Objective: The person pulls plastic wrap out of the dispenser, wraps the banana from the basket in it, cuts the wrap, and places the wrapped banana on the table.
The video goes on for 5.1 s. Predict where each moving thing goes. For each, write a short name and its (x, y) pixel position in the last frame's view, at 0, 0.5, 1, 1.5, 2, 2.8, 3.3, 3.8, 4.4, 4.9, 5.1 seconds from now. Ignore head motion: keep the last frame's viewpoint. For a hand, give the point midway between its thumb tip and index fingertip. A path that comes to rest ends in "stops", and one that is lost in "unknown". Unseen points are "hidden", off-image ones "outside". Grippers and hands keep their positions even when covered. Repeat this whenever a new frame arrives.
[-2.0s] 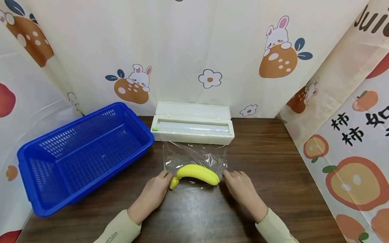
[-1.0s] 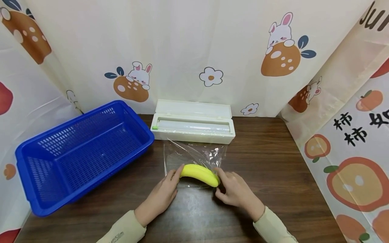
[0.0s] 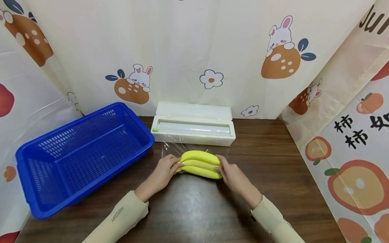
white plastic wrap dispenser: (193, 128) (193, 128) (193, 128) (193, 128) (193, 128) (193, 129) (199, 130) (202, 131) stops
left hand: (182, 163) (182, 152) (182, 150) (180, 149) (177, 141) (175, 135) (183, 138) (184, 136) (167, 134) (167, 136) (168, 137)
right hand: (216, 164) (215, 155) (214, 153) (213, 151) (215, 153) (225, 137) (233, 137) (236, 138) (210, 131) (175, 132) (169, 133)

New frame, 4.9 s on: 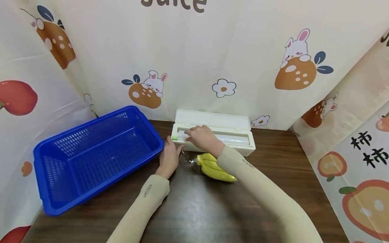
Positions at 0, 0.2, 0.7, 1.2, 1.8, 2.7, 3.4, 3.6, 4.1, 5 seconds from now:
small green slide cutter: (174, 138) (174, 138) (175, 135) (178, 135) (181, 135) (183, 135) (186, 136) (187, 136) (190, 136) (195, 137)
right hand: (185, 138) (180, 138) (177, 139) (177, 139) (178, 140) (182, 141) (185, 141) (185, 141) (188, 141) (191, 142)

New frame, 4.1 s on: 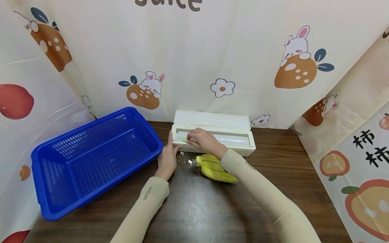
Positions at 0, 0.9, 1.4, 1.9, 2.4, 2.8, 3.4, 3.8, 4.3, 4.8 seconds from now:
small green slide cutter: (185, 140) (188, 140) (192, 140) (196, 140) (199, 141) (201, 141) (208, 142) (210, 142) stops
right hand: (186, 142) (190, 142) (194, 143) (198, 143) (201, 143) (203, 143) (210, 144) (212, 144) stops

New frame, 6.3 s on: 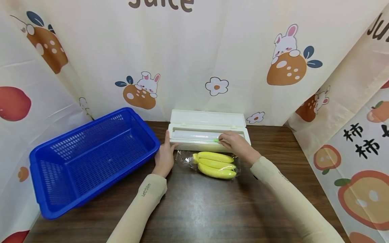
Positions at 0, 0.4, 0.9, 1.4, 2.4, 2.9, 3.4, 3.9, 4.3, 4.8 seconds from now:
small green slide cutter: (216, 140) (220, 141) (220, 141) (224, 141) (230, 141) (230, 141) (231, 141) (232, 141) (242, 142) (243, 142)
right hand: (219, 142) (222, 143) (219, 142) (223, 142) (229, 143) (230, 143) (230, 143) (232, 143) (241, 143) (243, 143)

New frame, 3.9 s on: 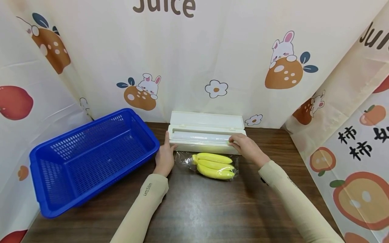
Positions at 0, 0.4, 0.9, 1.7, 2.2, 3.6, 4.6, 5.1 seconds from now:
small green slide cutter: (231, 142) (241, 143) (242, 143) hidden hidden (246, 144) stops
left hand: (171, 138) (171, 138) (171, 138) (171, 138) (171, 138) (190, 155) (194, 163) (195, 165)
right hand: (230, 144) (240, 145) (242, 144) (246, 145) (240, 147) (234, 159) (224, 172) (220, 167)

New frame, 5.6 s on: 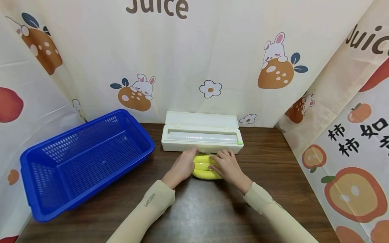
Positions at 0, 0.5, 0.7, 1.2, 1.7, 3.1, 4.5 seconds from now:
left hand: (195, 158) (200, 161) (200, 164) (200, 162) (201, 167) (189, 168) (189, 168)
right hand: (210, 164) (209, 161) (208, 162) (207, 162) (208, 165) (214, 167) (222, 171)

